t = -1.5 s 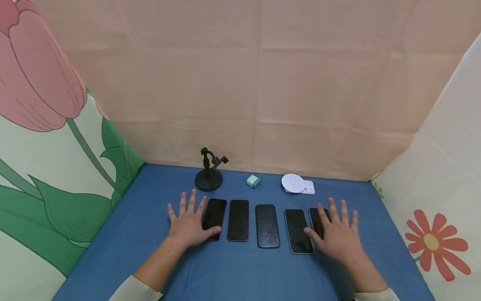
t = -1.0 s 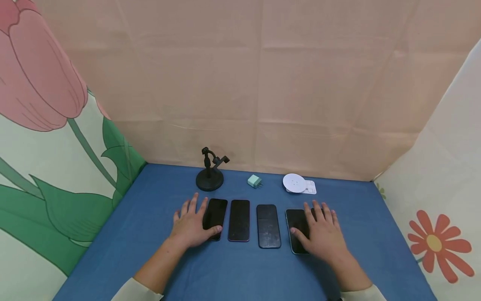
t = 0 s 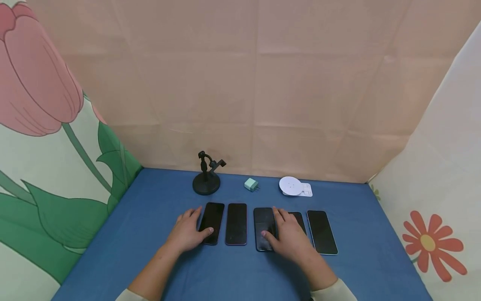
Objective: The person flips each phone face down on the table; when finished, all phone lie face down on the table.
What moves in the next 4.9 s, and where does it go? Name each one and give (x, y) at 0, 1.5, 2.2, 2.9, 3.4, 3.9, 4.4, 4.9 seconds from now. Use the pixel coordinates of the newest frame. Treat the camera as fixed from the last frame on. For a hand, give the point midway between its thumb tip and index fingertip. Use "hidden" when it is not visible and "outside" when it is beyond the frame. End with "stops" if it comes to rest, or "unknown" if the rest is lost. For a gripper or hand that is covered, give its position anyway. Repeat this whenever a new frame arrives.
right hand: (265, 219) (231, 226) (220, 231) (213, 232) (213, 231) (210, 230) (208, 229) (207, 227)

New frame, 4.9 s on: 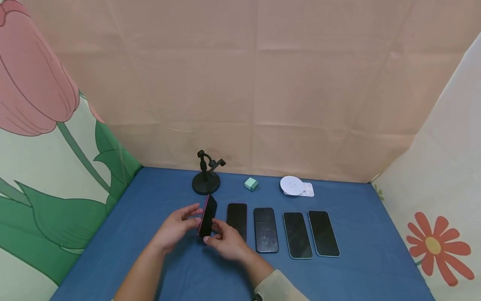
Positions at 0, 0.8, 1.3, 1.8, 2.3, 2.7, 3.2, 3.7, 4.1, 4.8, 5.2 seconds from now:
pink-backed smartphone: (208, 218) (211, 219) (214, 220) (217, 221) (218, 222) (218, 223) (214, 224) (212, 224) stops
left hand: (197, 211) (205, 212) (204, 213) (206, 217) (207, 218) (207, 218) (202, 219) (200, 219) (196, 219) (195, 217) (200, 216)
right hand: (206, 229) (208, 220) (211, 220) (217, 221) (221, 224) (221, 226) (218, 228) (217, 229) (214, 231) (214, 231) (219, 228)

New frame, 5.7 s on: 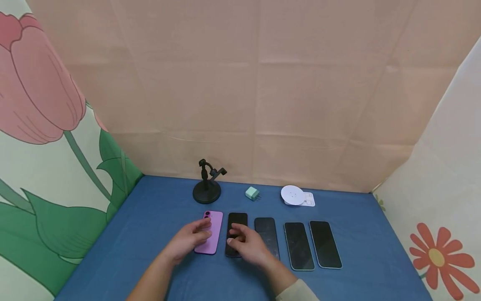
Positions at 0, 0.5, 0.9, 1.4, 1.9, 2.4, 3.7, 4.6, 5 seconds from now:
left hand: (208, 226) (215, 226) (220, 226) (222, 228) (222, 228) (219, 223) (214, 219) (220, 221) (221, 222)
right hand: (227, 232) (235, 230) (239, 231) (241, 233) (242, 232) (240, 233) (226, 234) (227, 229) (231, 227)

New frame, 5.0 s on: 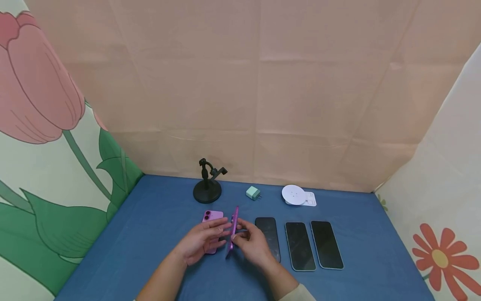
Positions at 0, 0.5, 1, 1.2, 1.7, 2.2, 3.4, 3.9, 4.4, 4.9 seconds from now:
left hand: (221, 222) (223, 226) (224, 226) (224, 227) (222, 226) (221, 226) (230, 226) (240, 230) (246, 234) (252, 236)
right hand: (231, 227) (236, 228) (240, 230) (241, 232) (239, 235) (239, 236) (249, 233) (261, 232) (271, 233) (273, 235)

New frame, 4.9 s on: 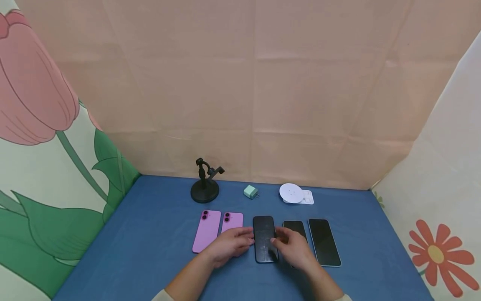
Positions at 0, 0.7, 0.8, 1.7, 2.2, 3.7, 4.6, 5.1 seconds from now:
left hand: (250, 235) (253, 235) (253, 235) (260, 237) (263, 235) (248, 233) stops
right hand: (271, 234) (272, 234) (271, 234) (269, 228) (264, 226) (263, 233) stops

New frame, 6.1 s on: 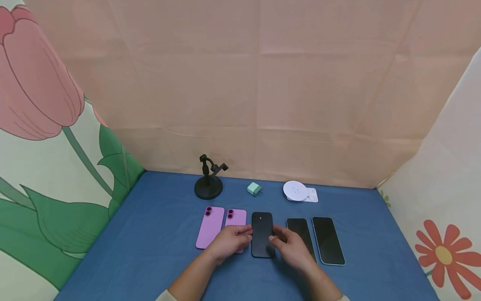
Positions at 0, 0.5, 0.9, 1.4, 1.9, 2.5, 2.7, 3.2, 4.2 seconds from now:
left hand: (249, 233) (249, 231) (251, 229) (260, 228) (272, 234) (283, 238) (286, 239) stops
right hand: (268, 232) (269, 232) (273, 231) (287, 229) (300, 229) stops

